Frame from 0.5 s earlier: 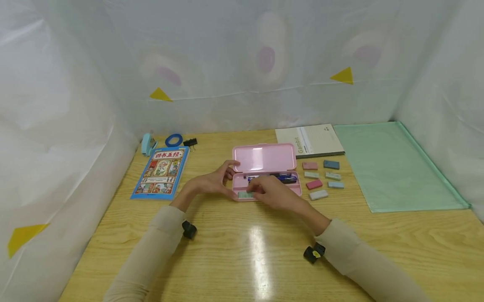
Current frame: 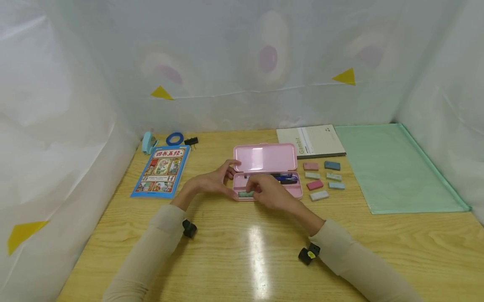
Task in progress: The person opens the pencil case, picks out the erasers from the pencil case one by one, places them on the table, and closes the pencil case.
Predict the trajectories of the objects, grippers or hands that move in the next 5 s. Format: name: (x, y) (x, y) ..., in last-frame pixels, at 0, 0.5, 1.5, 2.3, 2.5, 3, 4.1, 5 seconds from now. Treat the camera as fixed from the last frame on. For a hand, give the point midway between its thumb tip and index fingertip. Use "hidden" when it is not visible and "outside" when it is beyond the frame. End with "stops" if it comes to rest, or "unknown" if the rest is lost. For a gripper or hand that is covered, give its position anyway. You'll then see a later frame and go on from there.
pale green eraser: (246, 194) (260, 191) (340, 192) (341, 196) stops
left hand: (242, 179) (242, 179) (242, 179) (242, 179) (242, 179) (240, 178) (238, 188) (238, 188)
right hand: (253, 193) (268, 188) (348, 188) (345, 186) (339, 178) (311, 150) (290, 155) (272, 188)

